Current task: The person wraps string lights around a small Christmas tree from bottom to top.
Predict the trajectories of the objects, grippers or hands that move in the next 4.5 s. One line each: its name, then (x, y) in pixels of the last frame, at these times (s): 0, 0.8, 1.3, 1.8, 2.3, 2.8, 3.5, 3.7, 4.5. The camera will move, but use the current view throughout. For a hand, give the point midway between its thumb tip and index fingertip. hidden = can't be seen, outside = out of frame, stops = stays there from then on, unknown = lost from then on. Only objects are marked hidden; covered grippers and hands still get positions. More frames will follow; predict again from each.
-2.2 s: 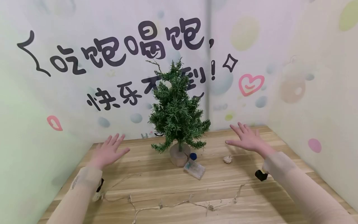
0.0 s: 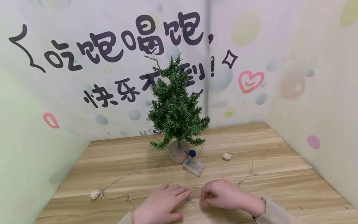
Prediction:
string lights with woven balls: (193, 200) (195, 207) (194, 205) (185, 189) (188, 181) (175, 171) (160, 163) (156, 164) (154, 165)
left hand: (188, 203) (187, 210) (186, 204) (176, 181) (171, 172) (155, 161) (126, 150) stops
right hand: (203, 202) (202, 205) (201, 204) (197, 190) (207, 190) (208, 182) (211, 180) stops

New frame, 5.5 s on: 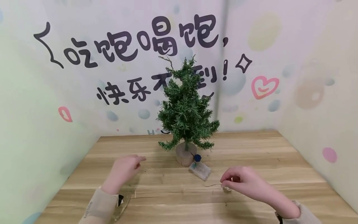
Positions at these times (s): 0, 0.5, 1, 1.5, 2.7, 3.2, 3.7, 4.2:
string lights with woven balls: (163, 177) (170, 184) (174, 179) (155, 163) (142, 103) (142, 88) (148, 88) (150, 86)
left hand: (141, 162) (151, 177) (174, 178) (150, 170) (108, 102) (108, 88) (119, 89) (123, 90)
right hand: (221, 183) (212, 174) (190, 148) (185, 131) (185, 106) (194, 97) (203, 97) (208, 94)

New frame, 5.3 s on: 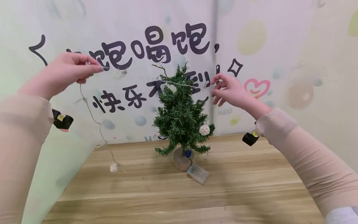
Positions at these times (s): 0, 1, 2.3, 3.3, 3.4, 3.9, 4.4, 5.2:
string lights with woven balls: (143, 77) (152, 52) (155, 62) (141, 104) (140, 105) (135, 112) (128, 124) (132, 145)
left hand: (103, 72) (117, 42) (134, 57) (118, 100) (116, 103) (108, 111) (98, 127) (110, 155)
right hand: (210, 89) (212, 90) (211, 101) (203, 106) (203, 106) (202, 109) (209, 111) (173, 138)

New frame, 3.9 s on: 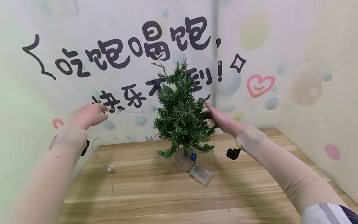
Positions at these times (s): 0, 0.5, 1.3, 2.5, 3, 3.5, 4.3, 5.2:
string lights with woven balls: (134, 113) (127, 126) (131, 147) (150, 156) (158, 146) (164, 139) (167, 134) (156, 130)
left hand: (106, 112) (96, 130) (108, 159) (145, 157) (141, 152) (128, 157) (113, 156) (134, 98)
right hand: (204, 108) (211, 109) (174, 141) (153, 161) (172, 148) (183, 136) (199, 126) (194, 139)

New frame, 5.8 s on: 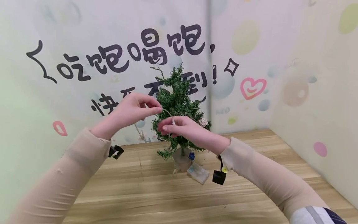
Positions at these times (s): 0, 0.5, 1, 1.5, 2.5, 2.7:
string lights with woven balls: (169, 116) (169, 106) (165, 102) (166, 92) (175, 63) (179, 60)
left hand: (160, 110) (146, 121) (122, 111) (108, 82) (141, 35) (146, 29)
right hand: (162, 125) (181, 105) (188, 102) (195, 101) (200, 90) (200, 89)

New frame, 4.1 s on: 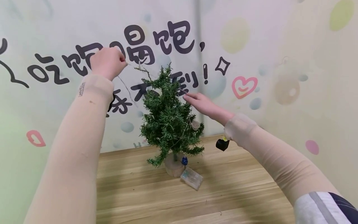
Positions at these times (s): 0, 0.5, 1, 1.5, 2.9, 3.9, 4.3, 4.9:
string lights with woven balls: (154, 78) (142, 89) (135, 101) (130, 114) (137, 141) (147, 121) (145, 120) (144, 113)
left hand: (123, 64) (112, 78) (102, 87) (92, 106) (128, 144) (142, 123) (136, 112) (127, 110)
right hand: (184, 95) (178, 95) (179, 94) (187, 103) (146, 138) (150, 122) (151, 120) (154, 113)

